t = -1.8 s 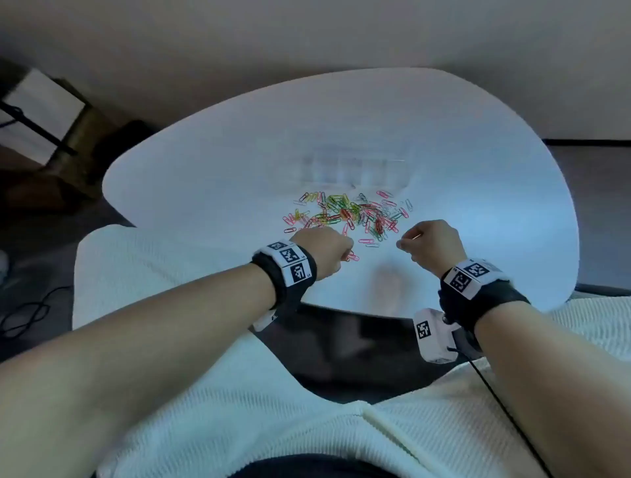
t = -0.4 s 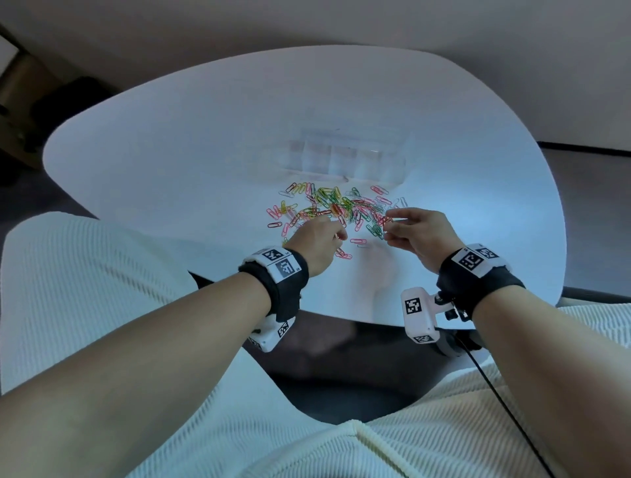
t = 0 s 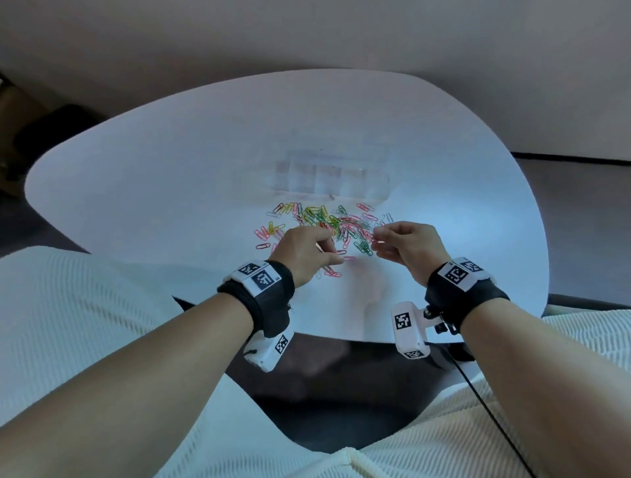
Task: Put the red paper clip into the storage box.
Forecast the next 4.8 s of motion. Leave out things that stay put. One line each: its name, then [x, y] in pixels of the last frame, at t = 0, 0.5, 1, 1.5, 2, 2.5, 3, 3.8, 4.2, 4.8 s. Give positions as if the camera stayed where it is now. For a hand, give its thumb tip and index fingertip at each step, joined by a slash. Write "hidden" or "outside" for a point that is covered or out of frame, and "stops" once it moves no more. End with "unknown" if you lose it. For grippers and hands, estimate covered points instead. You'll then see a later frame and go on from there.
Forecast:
clear plastic storage box: [330, 179] [330, 179] [330, 179] [335, 178] [328, 206] [328, 212] stops
red paper clip: [374, 236] [392, 176] [380, 198] [370, 220] stops
small bunch of red paper clips: hidden [362, 189] [379, 173] [386, 221] stops
left hand: [341, 258]/[330, 260] [364, 180]/[370, 172] [379, 165]/[387, 154] [321, 178]/[334, 175] [309, 214]/[327, 212] [282, 260]/[290, 256] [328, 266]/[336, 262] [323, 246]/[332, 242] [325, 265]/[340, 266] [330, 271]/[331, 276]
right hand: [375, 230]/[375, 234] [400, 167]/[401, 167] [419, 165]/[409, 162] [408, 207]/[394, 205] [408, 215]/[395, 215] [407, 245]/[398, 236] [391, 263]/[388, 250] [405, 262]/[400, 260] [370, 267]/[381, 272] [375, 275]/[386, 276]

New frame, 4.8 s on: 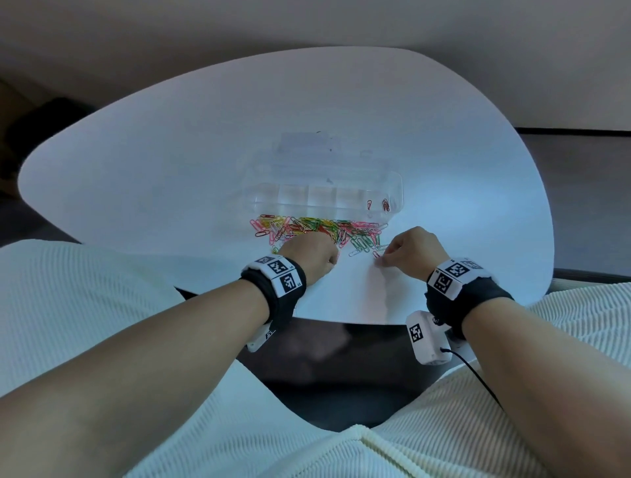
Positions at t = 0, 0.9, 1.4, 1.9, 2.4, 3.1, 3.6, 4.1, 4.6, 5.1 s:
small bunch of pink paper clips: hidden hidden hidden [332, 208] [340, 203] [350, 197] stops
left hand: [330, 258]/[333, 262] [336, 254]/[336, 244] [338, 251]/[331, 254] [324, 204]/[325, 202] [329, 161]/[328, 176] [353, 156]/[360, 170] [310, 228]/[314, 228] [322, 253]/[330, 245] [319, 258]/[327, 247] [316, 234]/[324, 236]
right hand: [377, 260]/[388, 261] [375, 237]/[379, 236] [381, 240]/[385, 244] [382, 207]/[397, 205] [364, 167]/[368, 171] [410, 150]/[398, 160] [374, 237]/[373, 242] [378, 258]/[369, 252] [365, 252]/[352, 250] [352, 262]/[339, 255]

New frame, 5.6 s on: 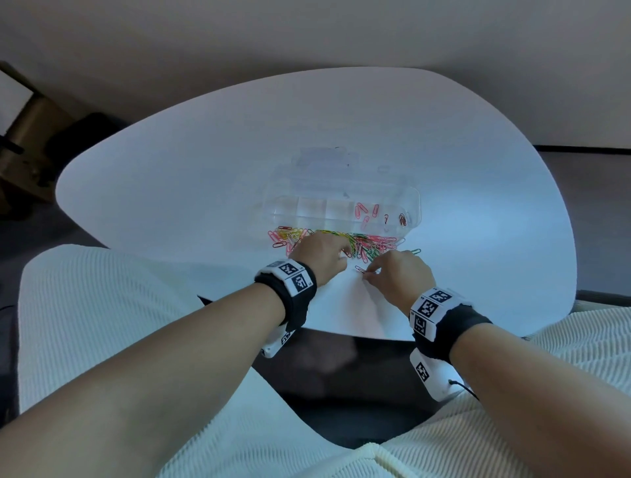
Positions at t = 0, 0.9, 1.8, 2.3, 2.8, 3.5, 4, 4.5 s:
clear plastic storage box: [344, 212] [344, 212] [344, 212] [344, 212] [344, 212] [350, 212] [357, 211] [359, 210]
red paper clip: hidden hidden [415, 221] hidden hidden [404, 208] stops
left hand: [344, 253]/[349, 249] [345, 274]/[339, 268] [383, 246]/[381, 231] [382, 196]/[392, 203] [400, 194]/[408, 199] [292, 221]/[292, 211] [289, 205]/[298, 206] [296, 211]/[309, 206]
right hand: [366, 272]/[368, 273] [385, 249]/[394, 256] [428, 216]/[431, 208] [424, 179]/[415, 190] [424, 210]/[411, 215] [382, 279]/[384, 285] [377, 278]/[384, 278] [413, 204]/[411, 207]

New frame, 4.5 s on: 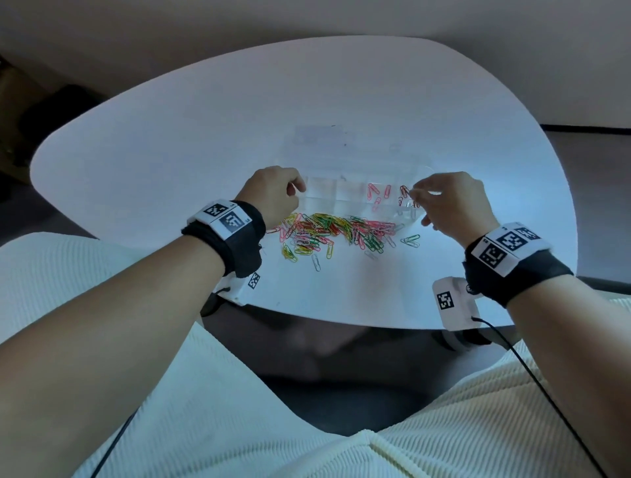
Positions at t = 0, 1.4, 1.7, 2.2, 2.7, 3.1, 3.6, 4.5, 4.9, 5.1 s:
left hand: [290, 196]/[304, 190] [315, 264]/[318, 267] [333, 255]/[337, 257] [374, 242]/[366, 254] [381, 243]/[381, 246] [392, 235]/[390, 233] [360, 170]/[355, 196] [331, 176]/[346, 176] [348, 168]/[362, 156] [352, 172]/[373, 157]
right hand: [414, 189]/[412, 192] [397, 225]/[395, 220] [451, 208]/[443, 208] [409, 243]/[410, 243] [402, 244]/[411, 242] [418, 227]/[424, 233] [415, 191]/[431, 195] [367, 137]/[367, 153] [391, 160]/[389, 164] [386, 175]/[376, 181]

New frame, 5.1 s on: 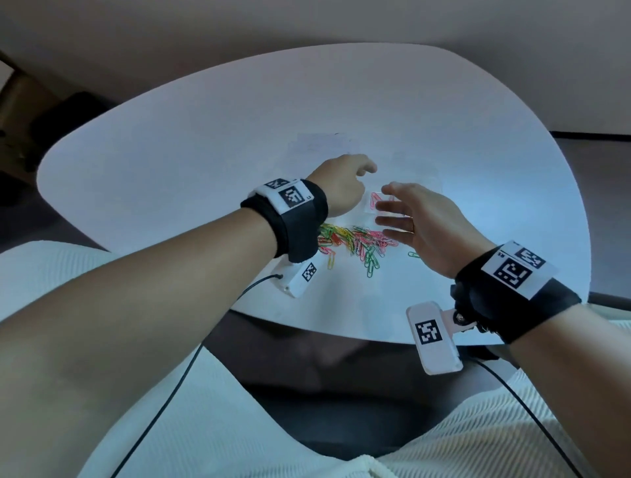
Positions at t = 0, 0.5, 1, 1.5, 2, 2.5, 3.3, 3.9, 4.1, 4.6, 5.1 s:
left hand: [353, 183]/[375, 167] [364, 274]/[371, 269] [352, 290]/[370, 286] [346, 281]/[360, 280] [355, 245]/[354, 259] [374, 254]/[370, 245] [377, 254]/[380, 248] [351, 240]/[343, 252] [334, 201]/[319, 220] [313, 180]/[324, 185] [311, 159]/[320, 174]
right hand: [387, 186]/[378, 192] [423, 241]/[417, 240] [407, 264]/[402, 261] [397, 267]/[405, 268] [409, 256]/[412, 260] [374, 260]/[380, 260] [383, 269]/[390, 266] [398, 257]/[412, 259] [372, 226]/[392, 238] [342, 218]/[343, 212] [322, 147]/[327, 168]

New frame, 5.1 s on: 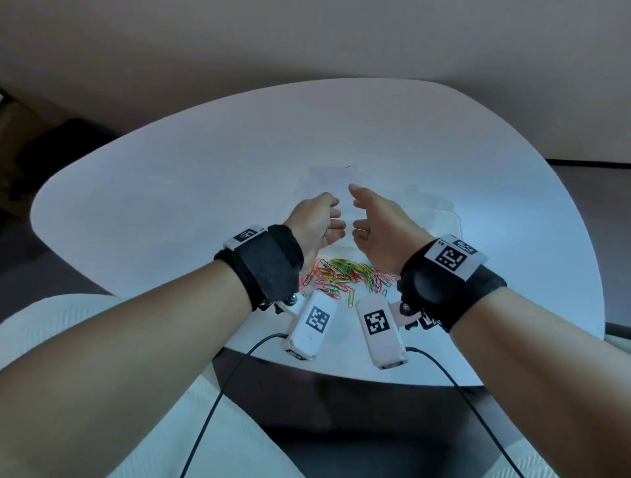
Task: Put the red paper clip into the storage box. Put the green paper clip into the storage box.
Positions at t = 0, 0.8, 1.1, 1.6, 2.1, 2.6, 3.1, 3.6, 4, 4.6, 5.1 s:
left hand: [335, 199]/[341, 213] [352, 291]/[358, 288] [319, 281]/[321, 286] [325, 304]/[326, 298] [322, 302]/[320, 307] [331, 305]/[331, 303] [303, 260]/[307, 279] [279, 238]/[298, 246] [302, 231]/[305, 235] [295, 237]/[314, 243] [309, 209]/[315, 214]
right hand: [347, 189]/[347, 206] [382, 296]/[373, 298] [360, 310]/[342, 297] [364, 309]/[357, 312] [381, 321]/[378, 317] [379, 328]/[373, 319] [368, 327]/[382, 329] [345, 310]/[353, 313] [347, 280]/[338, 274] [340, 279]/[339, 286] [356, 279]/[364, 278]

